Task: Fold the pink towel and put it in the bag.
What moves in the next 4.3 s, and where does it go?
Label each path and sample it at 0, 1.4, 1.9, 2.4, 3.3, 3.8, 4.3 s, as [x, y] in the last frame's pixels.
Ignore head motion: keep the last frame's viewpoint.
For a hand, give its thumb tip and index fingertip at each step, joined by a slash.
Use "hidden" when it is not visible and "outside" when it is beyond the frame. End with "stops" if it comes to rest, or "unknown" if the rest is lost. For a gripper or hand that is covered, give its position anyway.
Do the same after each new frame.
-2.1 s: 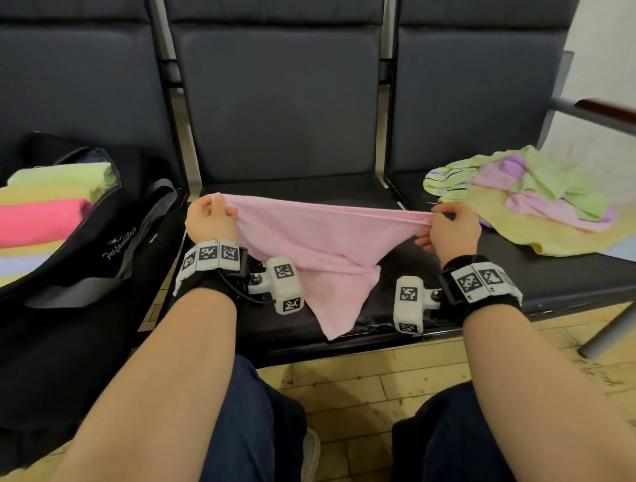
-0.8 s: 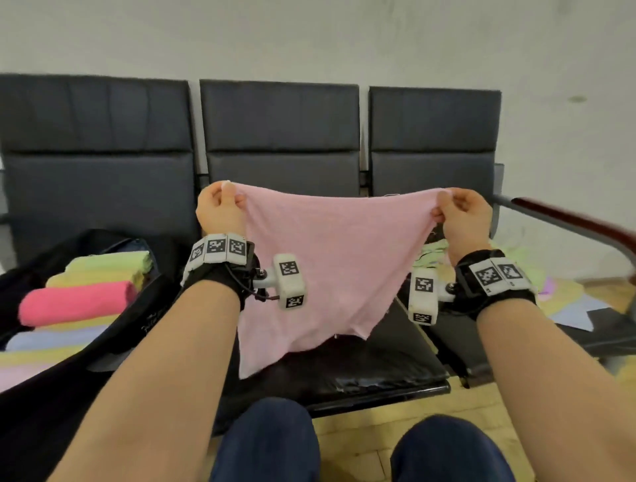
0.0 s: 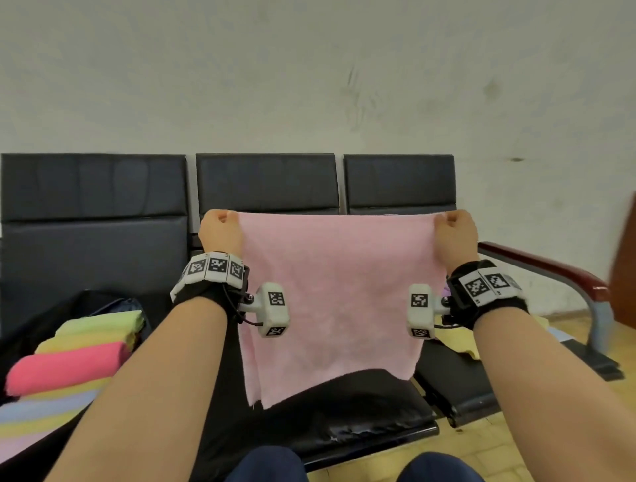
light pink towel: [336, 293] [347, 330] [338, 323] [331, 321] [332, 291] [318, 343] [302, 290]
left hand: [228, 214]/[229, 217] [352, 229]/[350, 229] [344, 237]/[339, 230] [316, 240]/[323, 234] [276, 200]/[283, 197] [268, 222]/[270, 215] [268, 283]/[270, 274]
right hand: [443, 215]/[440, 217] [356, 232]/[351, 233] [360, 245]/[341, 235] [342, 288]/[341, 277] [378, 218]/[381, 216] [353, 227]/[362, 228] [338, 288]/[341, 284]

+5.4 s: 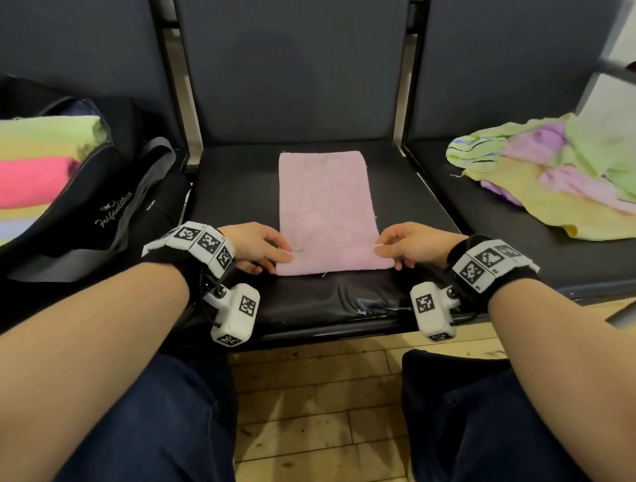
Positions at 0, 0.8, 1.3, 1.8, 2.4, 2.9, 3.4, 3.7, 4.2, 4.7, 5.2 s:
light pink towel: [327, 213] [326, 213] [327, 211] [332, 225] [332, 229] [331, 228] [334, 239] [333, 237] [331, 235] [340, 259] [335, 252]
left hand: [290, 258]/[290, 253] [294, 253]/[297, 255] [293, 266]/[296, 260] [292, 249]/[300, 252] [310, 261]/[313, 261] [299, 259]/[306, 247] [301, 257]/[303, 246] [299, 248]/[310, 253] [298, 259]/[307, 242] [304, 249]/[306, 246] [314, 265]/[308, 251]
right hand: [375, 252]/[378, 255] [379, 255]/[367, 256] [382, 258]/[369, 258] [392, 249]/[374, 254] [381, 260]/[373, 257] [380, 254]/[371, 244] [376, 249]/[369, 239] [376, 245]/[361, 250] [375, 256]/[358, 244] [372, 244]/[375, 240] [362, 270]/[363, 253]

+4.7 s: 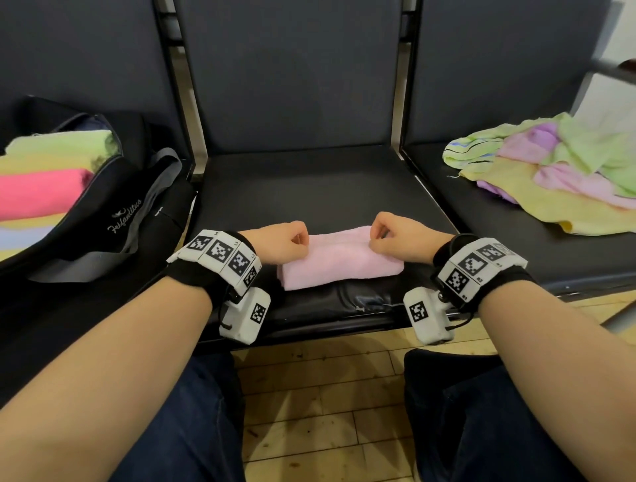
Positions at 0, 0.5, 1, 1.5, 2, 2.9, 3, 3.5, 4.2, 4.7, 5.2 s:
light pink towel: [339, 258] [334, 252] [336, 252] [342, 268] [339, 262] [337, 209] [338, 206] [339, 227] [333, 218] [246, 166] [77, 155]
left hand: [304, 249]/[306, 247] [314, 264]/[308, 252] [304, 249]/[297, 238] [304, 255]/[307, 259] [324, 241]/[307, 249] [295, 227]/[296, 199] [292, 228]/[291, 191] [295, 218]/[295, 212] [292, 201]/[288, 199] [180, 122]/[175, 136] outside/[13, 127]
right hand: [370, 243]/[372, 239] [360, 268]/[362, 252] [370, 249]/[372, 240] [370, 254]/[382, 254] [368, 240]/[371, 247] [385, 226]/[382, 192] [389, 224]/[383, 190] [384, 214]/[388, 212] [380, 215]/[375, 202] [318, 156]/[314, 146] [144, 139]/[149, 138]

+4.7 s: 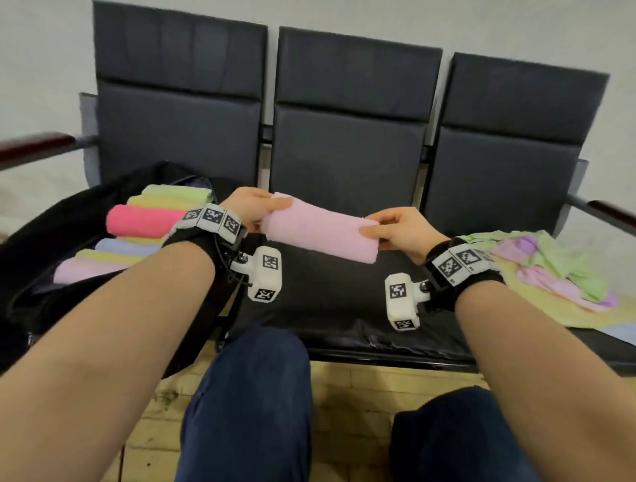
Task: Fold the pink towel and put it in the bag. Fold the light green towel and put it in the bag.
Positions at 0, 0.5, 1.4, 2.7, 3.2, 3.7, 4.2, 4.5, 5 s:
light pink towel: [320, 230] [227, 213] [157, 244] [164, 234] stops
left hand: [290, 200]/[281, 206] [185, 172]/[183, 185] [119, 213]/[113, 228] [131, 194]/[122, 198] [306, 200]/[302, 197] [432, 234]/[425, 230] [488, 237]/[485, 230] [513, 244]/[503, 236] [534, 264]/[525, 259]
right hand: [362, 231]/[360, 225] [258, 204]/[258, 204] [166, 231]/[181, 229] [194, 197]/[196, 194] [339, 203]/[339, 200] [493, 244]/[492, 237] [558, 275]/[560, 267] [578, 270]/[580, 263] [563, 274]/[582, 255]

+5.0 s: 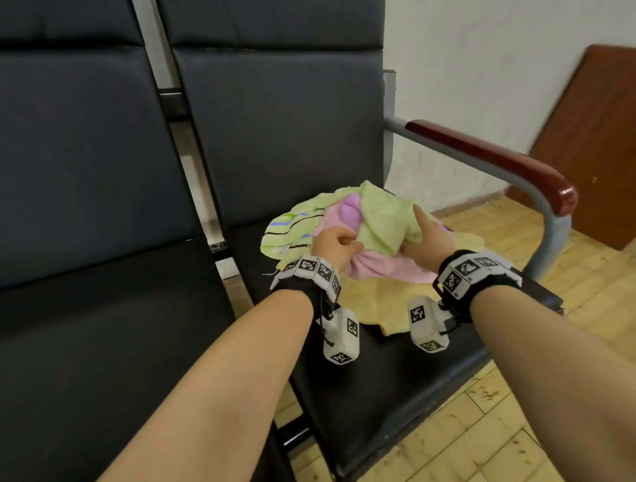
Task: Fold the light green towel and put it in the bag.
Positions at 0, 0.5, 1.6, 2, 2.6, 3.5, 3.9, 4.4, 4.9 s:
light green towel with striped end: [386, 219] hidden hidden hidden outside outside outside outside outside
left hand: [361, 244]/[352, 236] [327, 135]/[330, 133] outside outside/[10, 343] outside outside outside outside outside
right hand: [397, 243]/[411, 208] [445, 137]/[437, 136] [105, 332]/[79, 348] [181, 324]/[178, 319] [95, 395]/[88, 382] [92, 397]/[96, 440] [67, 440]/[47, 430] outside outside

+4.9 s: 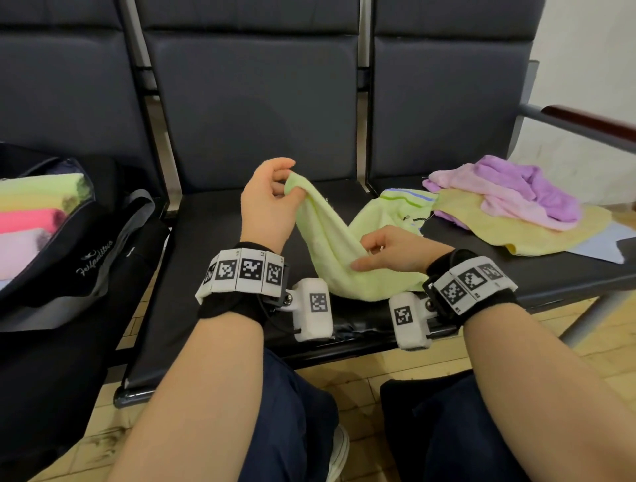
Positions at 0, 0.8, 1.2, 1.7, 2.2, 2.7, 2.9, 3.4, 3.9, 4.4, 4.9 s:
light green towel with striped end: [353, 250] [333, 230] [338, 250] [353, 257] [331, 232] [324, 242] [347, 252] [340, 249] [326, 232] [337, 252] [338, 251]
left hand: [299, 189]/[297, 161] [246, 172]/[241, 171] [283, 180]/[285, 186] [348, 212]/[347, 213] [271, 170]/[280, 162] [265, 178]/[249, 165] [350, 209]/[346, 181] [332, 190]/[336, 189] [266, 170]/[275, 167] [315, 203]/[301, 171] [313, 188]/[315, 187]
right hand: [349, 265]/[364, 269] [373, 211]/[372, 216] [360, 210]/[370, 215] [356, 204]/[359, 208] [365, 195]/[367, 199] [374, 189]/[364, 188] [361, 193]/[352, 191] [347, 218]/[340, 220] [366, 193]/[368, 194] [366, 195]/[360, 199] [345, 216]/[342, 214]

